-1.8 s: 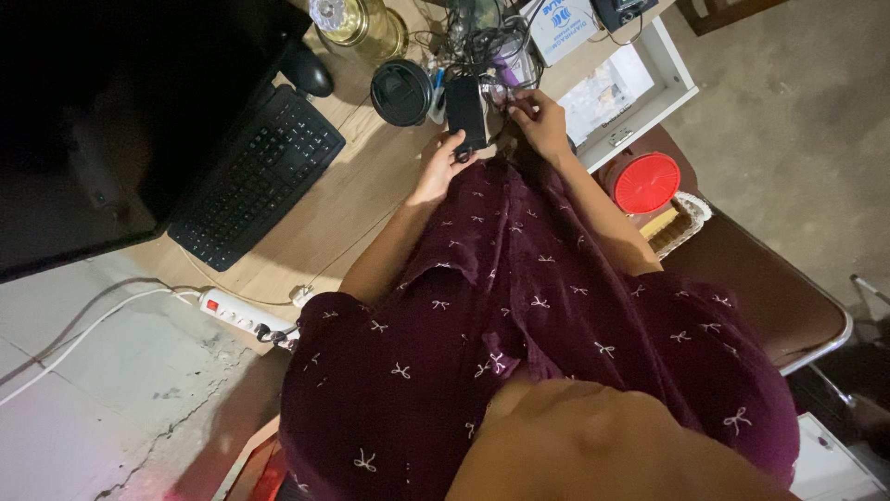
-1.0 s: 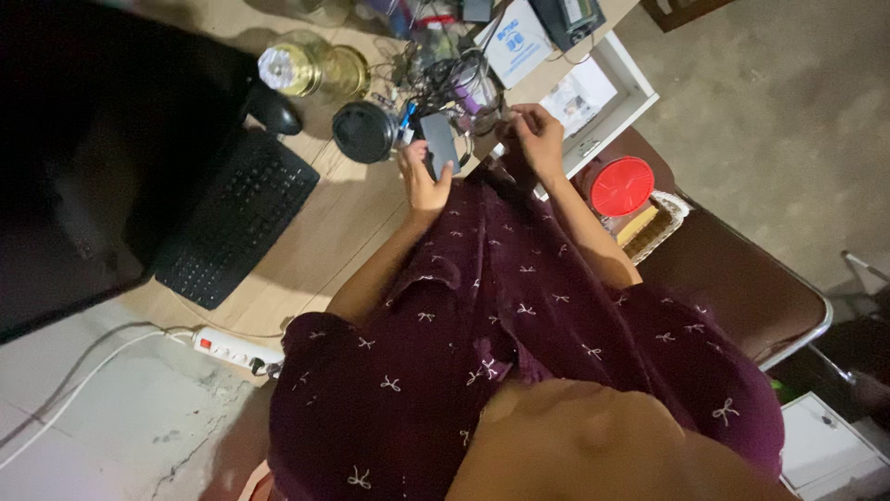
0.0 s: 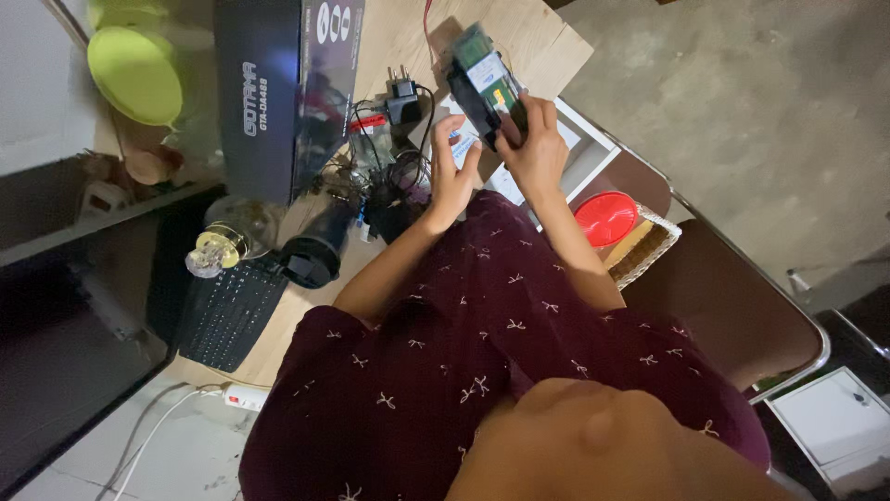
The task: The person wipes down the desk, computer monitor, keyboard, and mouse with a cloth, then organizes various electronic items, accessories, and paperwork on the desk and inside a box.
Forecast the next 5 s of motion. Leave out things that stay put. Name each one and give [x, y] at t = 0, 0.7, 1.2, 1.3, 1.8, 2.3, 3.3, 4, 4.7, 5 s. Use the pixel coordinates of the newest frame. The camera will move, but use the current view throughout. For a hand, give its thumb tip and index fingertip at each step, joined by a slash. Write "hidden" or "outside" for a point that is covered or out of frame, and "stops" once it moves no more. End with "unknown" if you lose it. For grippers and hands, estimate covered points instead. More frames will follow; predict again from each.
brown cleaning cloth: [510, 131] [518, 160] [510, 160] [510, 155] [510, 103] [542, 122] [515, 132] [548, 176] [528, 195] [548, 206]
green RAM stick in clear case: [489, 78] [472, 114] [466, 140] [468, 133] [479, 90] [476, 91] hidden hidden hidden hidden
black phone housing: [476, 97] [476, 97] [476, 97] [476, 97] [476, 97] [476, 97] [506, 44] [523, 190] [475, 194] [502, 176]
left hand: [477, 145]/[460, 118] [465, 122]/[462, 106] [469, 154]/[468, 142] [475, 152]/[470, 150] [475, 135]/[457, 109] [472, 131]/[460, 104] [473, 124]/[456, 86] [496, 177]/[490, 151] [447, 169]/[442, 144] [481, 151]/[469, 135]
right hand: [500, 129]/[523, 94] [507, 149]/[515, 134] [496, 159]/[494, 140] [502, 156]/[500, 138] [506, 91]/[507, 86] [502, 95]/[504, 93] [518, 93]/[528, 89] [576, 124]/[582, 123] [545, 171]/[532, 163] [519, 164]/[522, 152]

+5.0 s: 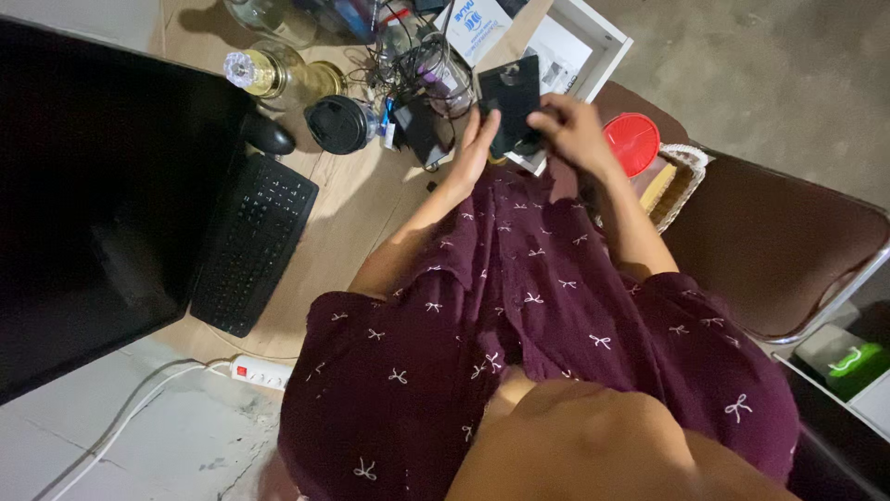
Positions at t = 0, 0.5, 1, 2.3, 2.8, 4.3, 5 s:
brown cleaning cloth: [560, 164] [570, 116] [560, 95] [530, 106] [526, 160] [574, 141] [564, 92]
black phone housing: [510, 106] [543, 66] [530, 67] hidden [547, 83] hidden hidden
black phone housing with metal inner side: [512, 4] hidden hidden [524, 5] [498, 58] [541, 94] [545, 93]
left hand: [493, 111]/[482, 100] [501, 116]/[488, 95] [497, 111]/[483, 88] [503, 96]/[482, 55] [466, 80]/[459, 58] [481, 115]/[477, 102] [487, 108]/[483, 88]
right hand: [531, 118]/[535, 108] [558, 69]/[568, 58] [546, 64]/[557, 50] [549, 50]/[558, 45] [526, 108]/[536, 92] [556, 88]/[561, 80] [551, 93]/[565, 85]

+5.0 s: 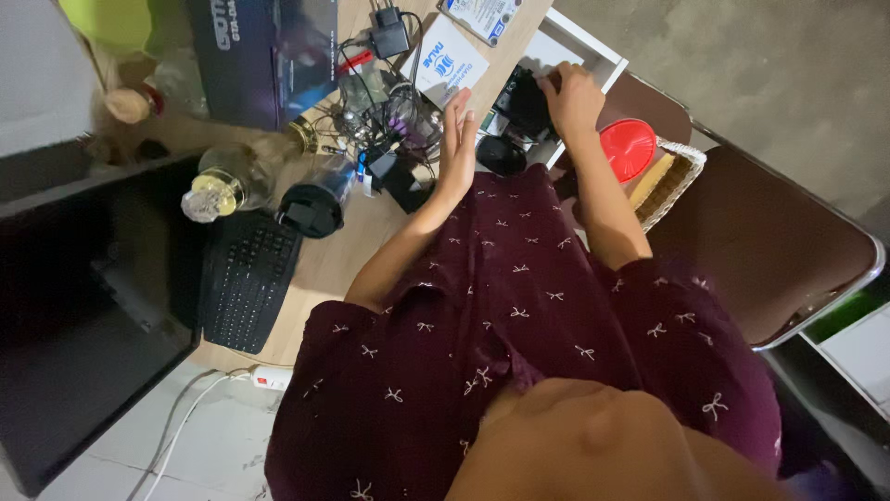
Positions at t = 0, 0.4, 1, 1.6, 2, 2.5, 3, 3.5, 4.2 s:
brown cleaning cloth: [555, 84] [512, 72] [510, 96] [542, 119] [494, 103] [495, 164] [549, 129] [540, 95] [550, 128]
black phone housing with metal inner side: [526, 103] hidden hidden [493, 89] stops
hard drive with blue and white label: [483, 14] [483, 14] [490, 33] [493, 134] [469, 145] [452, 143] [511, 75] [503, 67] [525, 40]
left hand: [469, 115]/[465, 92] [473, 113]/[463, 77] [466, 108]/[455, 73] [448, 99]/[477, 88] [443, 117]/[472, 105] [434, 123]/[457, 116] [465, 107]/[468, 100] [469, 103]/[471, 99] [478, 106]/[473, 96]
right hand: [541, 86]/[556, 76] [487, 70]/[530, 15] [499, 62]/[534, 33] [526, 113]/[522, 95] [479, 117]/[486, 79] [481, 127]/[479, 115] [528, 70]/[532, 60] [517, 61]/[517, 50] [551, 43]/[548, 32]

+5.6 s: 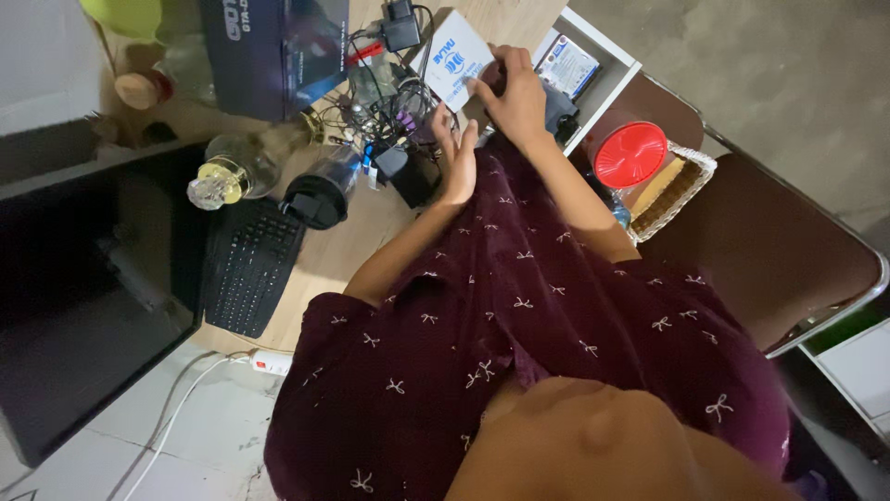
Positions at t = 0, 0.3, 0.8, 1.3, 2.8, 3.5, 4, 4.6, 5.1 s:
brown cleaning cloth: [494, 81] [503, 129] [536, 184] [526, 140] [595, 142] [593, 86] [586, 76] [577, 73] [588, 89]
black phone housing with metal inner side: [556, 107] [556, 107] [556, 107] [556, 107] [556, 107] [556, 107] [589, 104] [572, 101] [568, 99]
white box with blue logo: [453, 60] [460, 76] [477, 127] [478, 174] [590, 71] [579, 62] [580, 58] [570, 55] [589, 76]
left hand: [473, 124]/[445, 100] [469, 125]/[438, 104] [449, 133]/[468, 113] [428, 159]/[476, 131] [531, 129]/[504, 102] [554, 110]/[523, 80] [555, 114]/[518, 83] [552, 114]/[517, 81] [560, 107]/[528, 69]
right hand: [472, 83]/[496, 52] [489, 89]/[507, 69] [518, 136]/[519, 121] [538, 127]/[548, 98] [607, 92]/[613, 87] [575, 99]/[606, 60] [566, 98]/[601, 56] [565, 90]/[585, 58] [584, 109]/[597, 76]

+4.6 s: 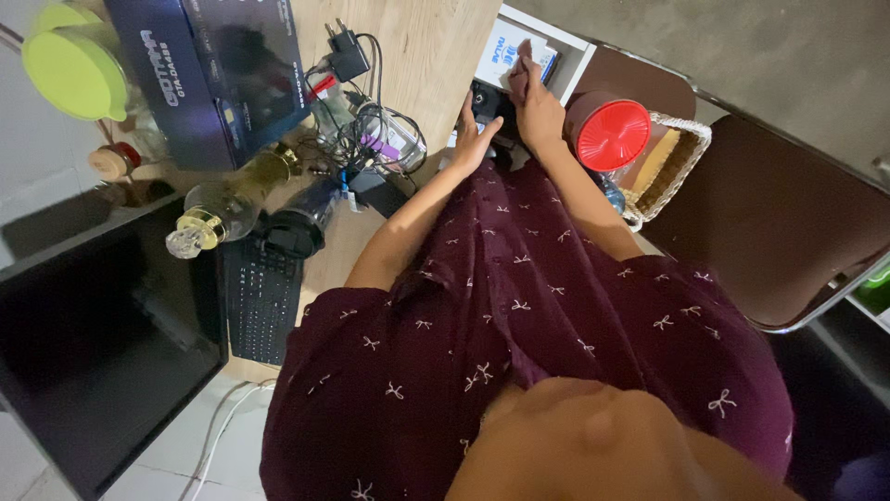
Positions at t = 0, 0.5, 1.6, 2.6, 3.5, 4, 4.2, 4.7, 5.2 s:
black power adapter brick: [377, 193] [377, 193] [377, 193] [358, 201] [368, 182] [357, 208] [359, 213] [367, 220] [373, 218]
brown cleaning cloth: [521, 75] [531, 91] [539, 101] [396, 193] [428, 145] [426, 144] stops
black phone housing with metal inner side: [494, 107] [500, 105] [502, 124] stops
white box with blue logo: [512, 58] [536, 84] stops
left hand: [502, 116]/[468, 86] [509, 110]/[477, 74] [475, 170]/[477, 149] [391, 199]/[376, 184] [407, 183]/[370, 179] [394, 213]/[357, 200] [394, 219]/[357, 207] [395, 230]/[362, 215] [395, 226]/[361, 206]
right hand: [512, 92]/[527, 61] [529, 111]/[538, 78] [525, 110]/[537, 93] [391, 210]/[394, 174] [419, 159]/[428, 132] [425, 159]/[427, 127] [425, 158]/[428, 129] [411, 149]/[422, 120] [419, 159]/[431, 141]

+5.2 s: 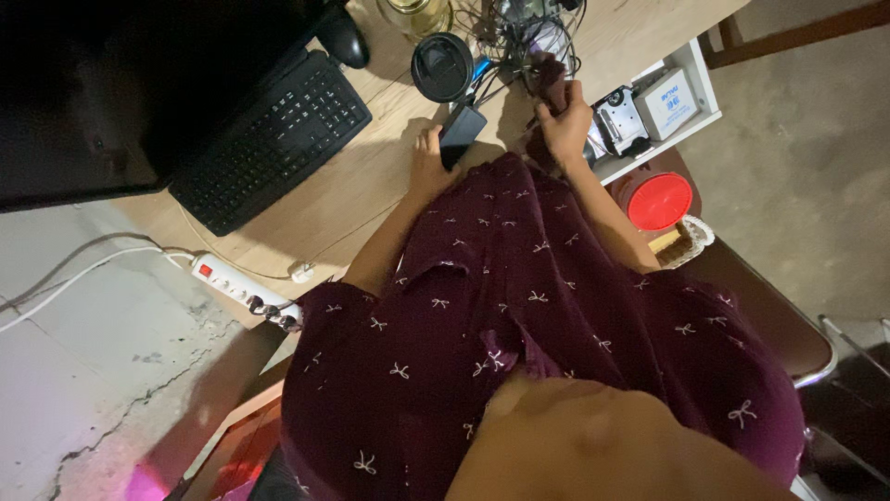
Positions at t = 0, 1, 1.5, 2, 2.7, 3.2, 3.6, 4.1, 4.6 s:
brown cleaning cloth: [551, 86] [502, 119] [476, 117] [479, 125] [608, 164] [595, 171] [585, 142] [589, 140] [611, 164]
small white plastic case: hidden [446, 126] [424, 130] [438, 143] [515, 149] [558, 145] [578, 135] [579, 137] [582, 125]
small blue stick-shaped gadget: [480, 70] [480, 70] [477, 76] [469, 95] [635, 114] [605, 124] [596, 113] [595, 109] [603, 109]
left hand: [457, 162]/[438, 123] [451, 124]/[446, 113] [420, 139]/[417, 128] [429, 146]/[428, 139] [502, 142]/[506, 133] [542, 138]/[548, 130] [559, 131]/[565, 124] [561, 131]/[566, 125] [562, 120]/[567, 111]
right hand: [540, 103]/[562, 91] [521, 111]/[493, 96] [489, 113]/[476, 97] [497, 123]/[478, 107] [629, 147]/[623, 119] [605, 149]/[597, 137] [593, 150]/[591, 119] [605, 135]/[603, 108] [613, 128]/[605, 123]

